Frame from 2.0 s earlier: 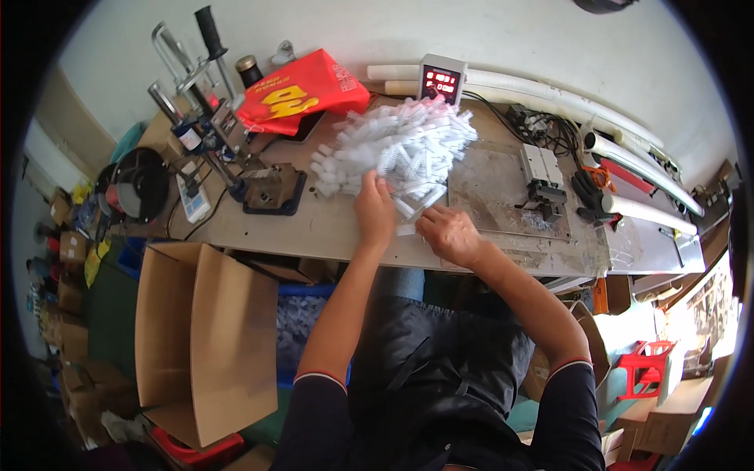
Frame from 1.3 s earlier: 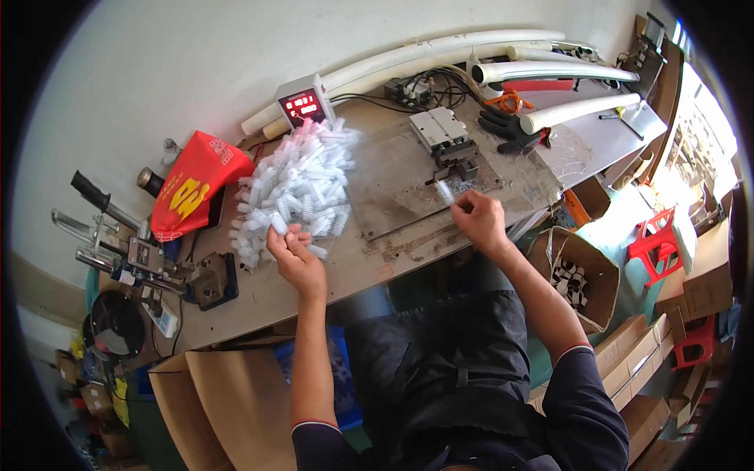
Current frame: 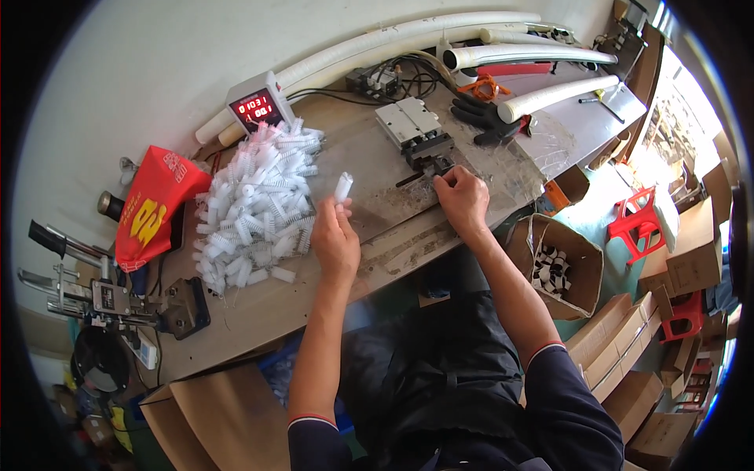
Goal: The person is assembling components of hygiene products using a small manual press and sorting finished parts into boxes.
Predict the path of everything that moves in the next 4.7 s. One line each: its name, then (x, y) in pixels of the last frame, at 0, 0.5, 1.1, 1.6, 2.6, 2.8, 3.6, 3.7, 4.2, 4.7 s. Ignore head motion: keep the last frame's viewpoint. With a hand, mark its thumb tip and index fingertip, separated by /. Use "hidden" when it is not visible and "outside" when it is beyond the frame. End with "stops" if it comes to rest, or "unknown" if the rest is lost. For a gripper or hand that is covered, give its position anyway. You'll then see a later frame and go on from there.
small white bristle brush: (441, 170) (428, 172) (417, 176) (421, 184) (322, 254) (259, 314) (174, 307) stops
small white bristle brush: (343, 186) (390, 169) (400, 177) (400, 189) hidden hidden hidden hidden hidden hidden
press lever with black grip: (47, 238) (47, 238) (47, 238) (47, 238) (47, 238) (47, 238) (85, 263) (88, 257) (96, 241) (140, 215)
left hand: (339, 206)/(340, 197) (385, 187)/(379, 184) (388, 196)/(387, 191) (393, 211)/(390, 205) (202, 412)/(191, 407) (252, 340)/(243, 323) (178, 314)/(180, 309) (179, 311)/(180, 306) stops
right hand: (438, 180)/(447, 184) (437, 180)/(444, 186) (440, 177)/(443, 180) (428, 184)/(424, 185) (329, 251)/(331, 259) (264, 310)/(264, 308) (75, 240)/(78, 219) (54, 235)/(58, 204) unknown

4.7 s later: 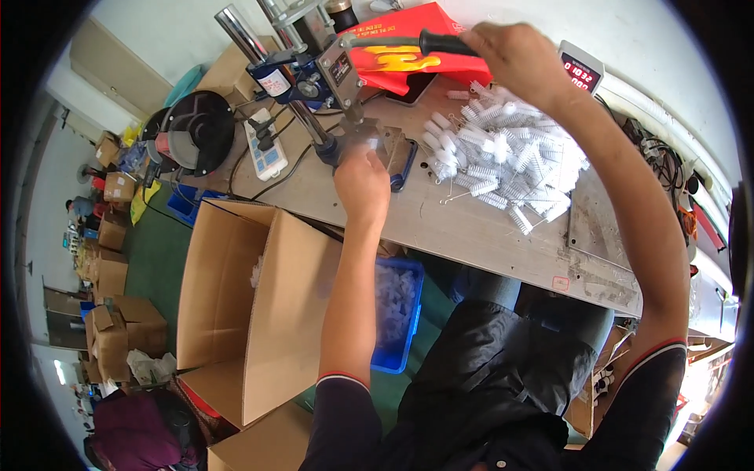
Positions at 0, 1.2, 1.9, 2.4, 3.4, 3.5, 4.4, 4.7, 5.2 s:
small white bristle brush: hidden hidden hidden hidden hidden hidden (621, 246) (634, 250) (637, 249)
press lever with black grip: (448, 45) (433, 92) (441, 99) (443, 91) outside stops
left hand: (372, 149)/(368, 147) (365, 151)/(366, 152) (362, 154)/(362, 152) (366, 149)/(366, 148) (224, 281)/(210, 272) (242, 274)/(229, 264) (548, 242)/(559, 231) (582, 232)/(593, 222) (582, 231)/(589, 223)
right hand: (467, 36)/(477, 36) (442, 108)/(456, 110) (446, 115)/(461, 115) (454, 108)/(465, 112) (547, 229)/(544, 219) (536, 230)/(537, 221) (617, 265)/(618, 262) (631, 270)/(632, 269) (633, 269)/(634, 269)

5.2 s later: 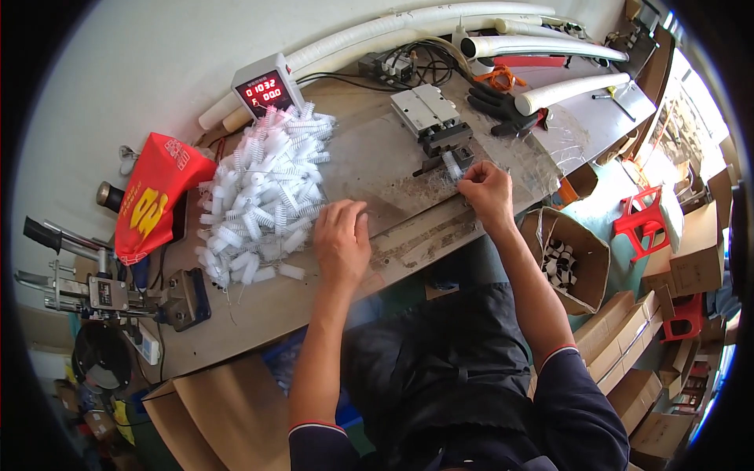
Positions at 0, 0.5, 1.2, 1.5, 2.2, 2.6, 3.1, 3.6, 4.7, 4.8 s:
small white bristle brush: (451, 165) (451, 171) (443, 177) (443, 177) (438, 182) (433, 191) (388, 225) hidden hidden hidden
left hand: (362, 216)/(362, 205) (362, 217)/(362, 205) (391, 198)/(387, 188) (419, 177)/(414, 168) (411, 193)/(409, 193) (418, 195)/(417, 190) (396, 229)/(385, 217) (291, 247)/(283, 236) (395, 203)/(387, 188) (401, 204)/(391, 189)
right hand: (463, 185)/(466, 183) (459, 176)/(465, 179) (455, 183)/(463, 186) (452, 184)/(461, 187) (452, 189)/(450, 170) (447, 186)/(442, 181) (459, 181)/(453, 178) (448, 187)/(445, 184) (409, 189)/(405, 195) (405, 196)/(402, 200)

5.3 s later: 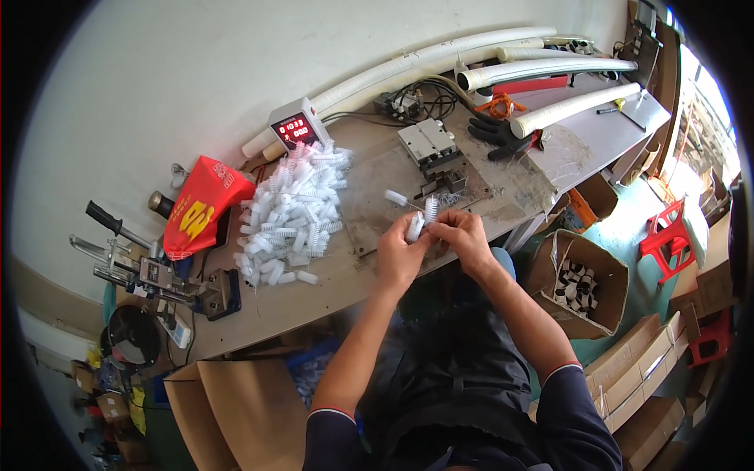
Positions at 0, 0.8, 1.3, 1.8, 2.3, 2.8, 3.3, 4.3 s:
small white bristle brush: (431, 210) (451, 188) (454, 186) (453, 183) (446, 184) (438, 184) (429, 188) (423, 179)
small white bristle brush: (415, 227) (392, 208) (403, 209) (398, 208) (398, 203) (417, 200) (402, 212) (415, 188)
small white bristle brush: (396, 198) (400, 198) (400, 196) (368, 146) stops
left hand: (432, 231)/(423, 216) (394, 208)/(389, 203) (405, 210)/(398, 205) (400, 208)/(393, 203) (404, 203)/(397, 198) (413, 200)/(413, 191) (410, 212)/(408, 210) (419, 189)/(413, 181)
right hand: (431, 226)/(431, 228) (458, 201)/(462, 203) (461, 197)/(467, 199) (458, 188)/(468, 195) (454, 192)/(463, 198) (451, 191)/(459, 197) (450, 192)/(449, 185) (444, 193)/(440, 192)

